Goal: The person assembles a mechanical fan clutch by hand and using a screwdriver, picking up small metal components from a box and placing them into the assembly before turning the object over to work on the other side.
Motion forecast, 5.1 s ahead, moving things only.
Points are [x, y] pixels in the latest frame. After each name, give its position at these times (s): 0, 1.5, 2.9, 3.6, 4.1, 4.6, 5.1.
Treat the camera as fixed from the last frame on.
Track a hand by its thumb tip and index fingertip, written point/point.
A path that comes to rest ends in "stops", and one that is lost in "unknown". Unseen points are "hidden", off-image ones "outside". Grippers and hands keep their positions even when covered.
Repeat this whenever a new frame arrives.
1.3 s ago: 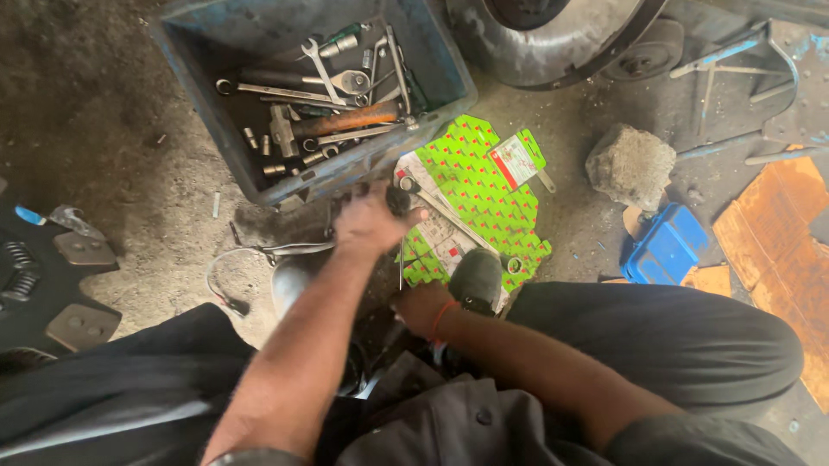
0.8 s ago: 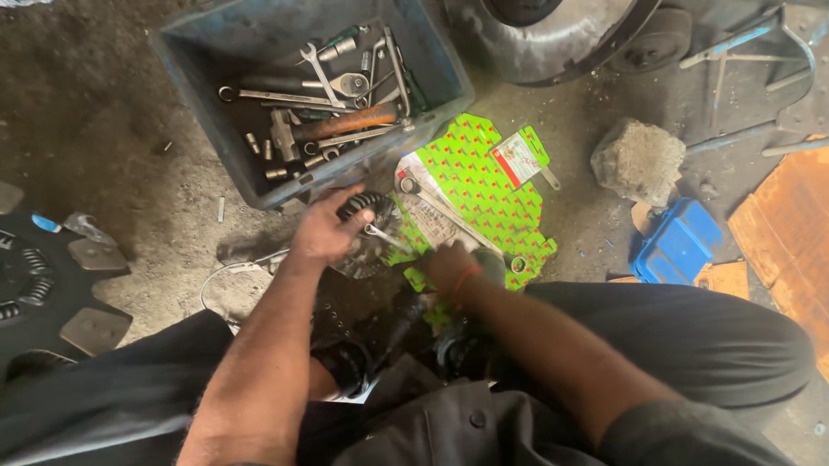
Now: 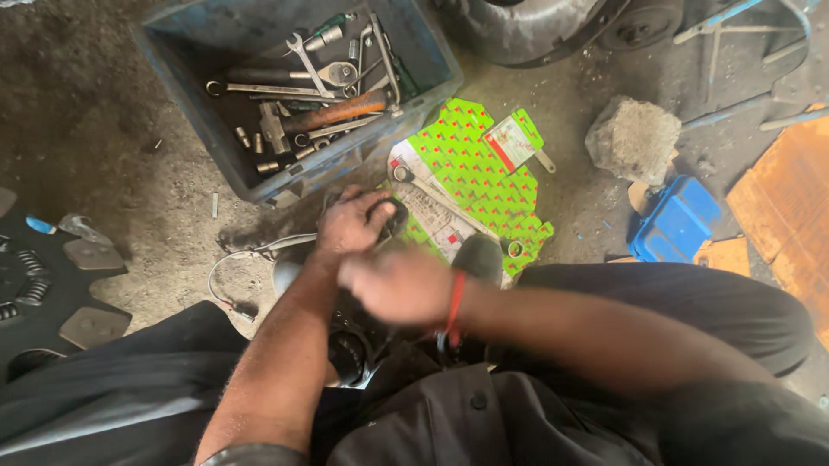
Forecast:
finned metal fan clutch: [386, 220] [384, 219] [383, 219] [374, 230] [359, 243] [379, 237] [390, 229]
small steel spanner: hidden [421, 196] [388, 264] [399, 202] [367, 246] [408, 266] hidden
left hand: [393, 213]/[387, 192] [382, 198]/[386, 186] [393, 227]/[390, 189] [385, 232]/[392, 194] [385, 226]/[399, 197] [396, 216]/[401, 202] [406, 207]/[396, 186]
right hand: [367, 288]/[358, 279] [427, 171]/[418, 185] [385, 320]/[374, 294] [416, 170]/[392, 156] [367, 248]/[361, 247] [420, 336]/[422, 330] [420, 322]/[431, 316]

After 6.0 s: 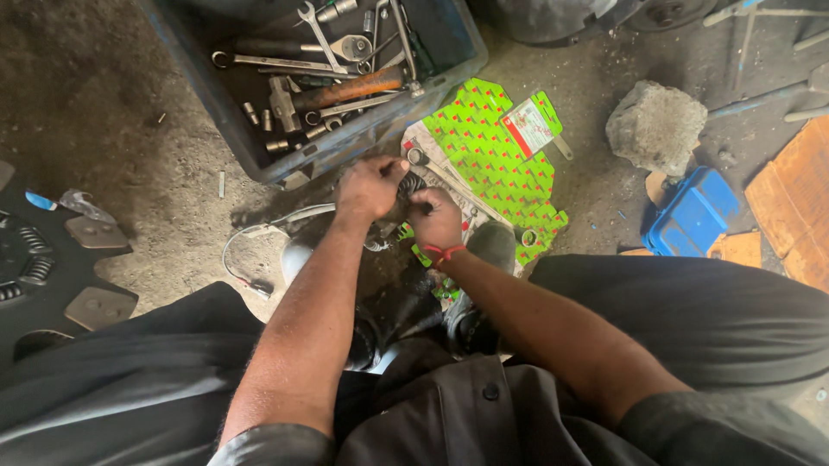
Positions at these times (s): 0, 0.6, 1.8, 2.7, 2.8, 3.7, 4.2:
left hand: [405, 165]/[396, 163] [406, 167]/[393, 162] [367, 196]/[368, 223] [362, 197]/[364, 216] [363, 197]/[369, 214] [369, 198]/[367, 200] [357, 197]/[367, 209]
right hand: [413, 204]/[413, 197] [409, 209]/[414, 204] [415, 189]/[431, 189] [413, 188]/[428, 185] [414, 190]/[421, 194] [413, 196]/[419, 191] [417, 155]/[425, 141]

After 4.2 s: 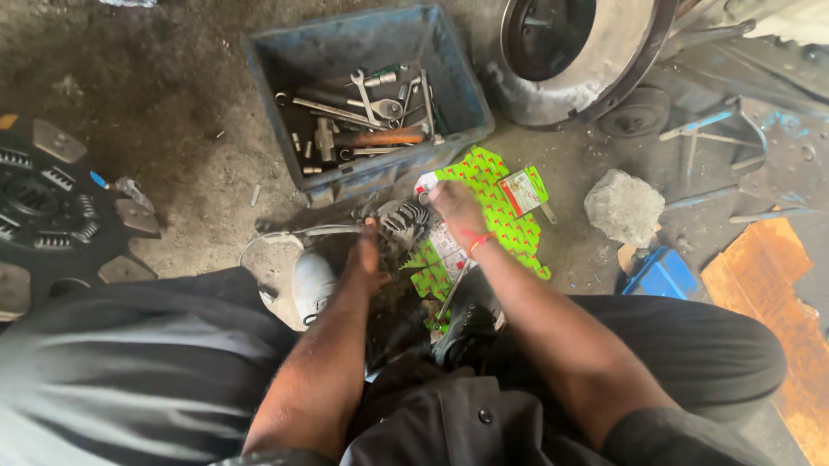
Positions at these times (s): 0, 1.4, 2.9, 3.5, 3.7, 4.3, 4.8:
finned metal fan clutch: [402, 224] [408, 233] [410, 240] [401, 246] [398, 247] [394, 252] [390, 248]
left hand: [369, 219]/[374, 233] [381, 243]/[370, 215] [378, 242]/[370, 226] [362, 215]/[382, 227] [362, 218]/[376, 224] [360, 212]/[380, 225] [347, 214]/[381, 220]
right hand: [431, 189]/[439, 179] [438, 231]/[444, 221] [437, 248]/[446, 238] [431, 264]/[433, 218] [434, 267]/[435, 220] [427, 256]/[423, 217] [377, 289]/[392, 208]

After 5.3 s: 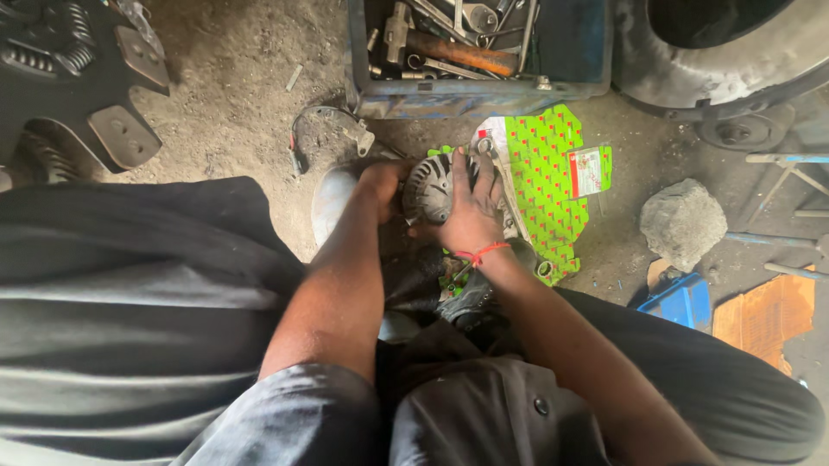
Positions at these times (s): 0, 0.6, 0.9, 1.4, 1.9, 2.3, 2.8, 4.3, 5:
finned metal fan clutch: [440, 192] [464, 179] [469, 181] [470, 190] [479, 190] [481, 191] [489, 202] [463, 183] [440, 159]
left hand: [411, 163]/[425, 172] [431, 174]/[435, 158] [437, 179]/[437, 159] [433, 191]/[440, 172] [445, 192]/[454, 175] [445, 191]/[455, 175] [465, 208]/[467, 178] [454, 168]/[434, 150] [445, 166]/[436, 137]
right hand: [414, 236]/[464, 149] [462, 202]/[489, 138] [468, 203]/[489, 141] [470, 225]/[491, 149] [489, 226]/[495, 153] [495, 227]/[500, 153] [510, 233]/[498, 162] [496, 161]/[497, 158] [425, 56]/[419, 50]

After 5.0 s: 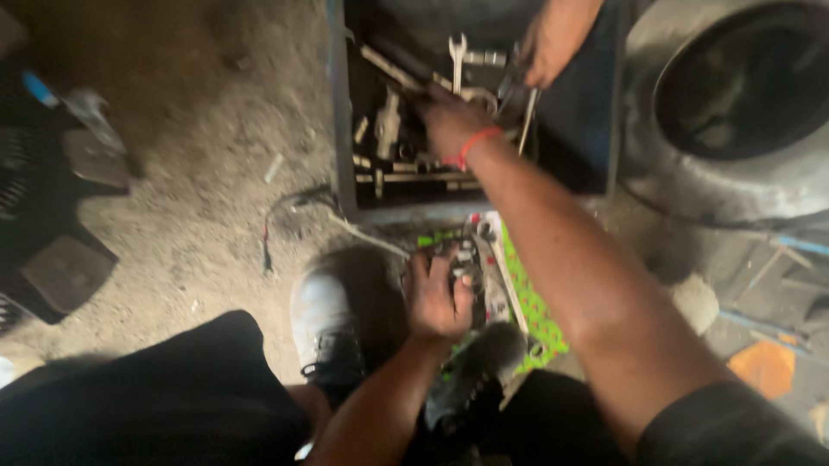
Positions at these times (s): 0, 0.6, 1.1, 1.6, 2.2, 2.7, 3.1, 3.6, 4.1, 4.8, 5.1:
finned metal fan clutch: [456, 274] [462, 279] [485, 296] [509, 276] [522, 276] [512, 293] [509, 297] [507, 293] [513, 296] [489, 278] [470, 275]
green-handled screwdriver: hidden hidden [614, 421] [633, 431] [630, 409] [596, 428] [585, 444] [554, 424] [560, 420] outside outside
left hand: [462, 284]/[451, 246] [472, 280]/[454, 243] [479, 353]/[461, 246] [524, 314]/[466, 239] [540, 319]/[475, 238] [525, 328]/[477, 263] [518, 339]/[465, 268] [514, 340]/[460, 267] [528, 335]/[472, 266] [480, 299]/[458, 228] [491, 254]/[459, 212]
right hand: [433, 130]/[424, 119] [538, 127]/[520, 101] [655, 462]/[621, 417] [666, 464]/[652, 433] [666, 456]/[655, 422] outside/[606, 440] outside outside/[567, 448] outside/[570, 435] outside outside

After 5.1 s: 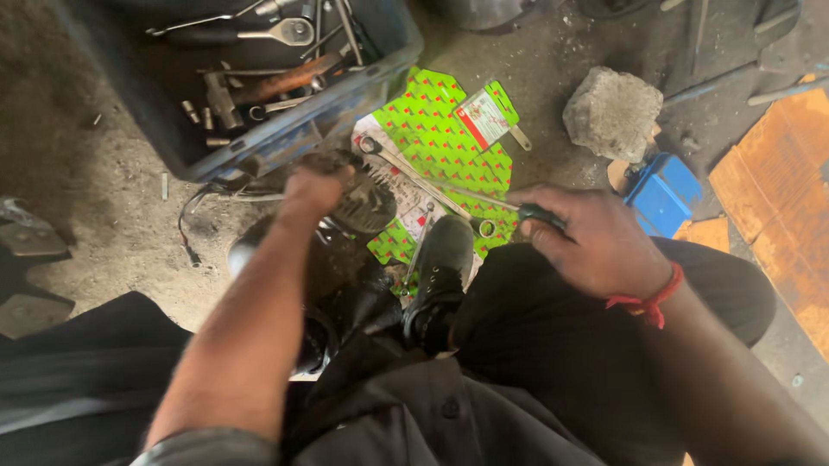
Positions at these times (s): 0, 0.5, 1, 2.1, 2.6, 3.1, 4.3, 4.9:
finned metal fan clutch: [356, 198] [333, 225] [334, 226] [356, 226] [358, 220] [358, 220] [395, 224] [371, 224]
green-handled screwdriver: [508, 206] [490, 215] [476, 220] [476, 203] [479, 203] [480, 204] [403, 172] [416, 175]
left hand: [351, 172]/[321, 157] [289, 181]/[300, 187] [287, 181]/[303, 181] [308, 214]/[314, 201] [311, 207]/[325, 201] [311, 203]/[321, 199] [407, 244]/[373, 210] [369, 245]/[356, 202]
right hand: [526, 230]/[510, 197] [515, 237]/[500, 208] [502, 232]/[494, 212] [502, 208]/[497, 194] [504, 208]/[499, 196] [503, 209]/[499, 197] [424, 172]/[412, 151] [436, 179]/[427, 154]

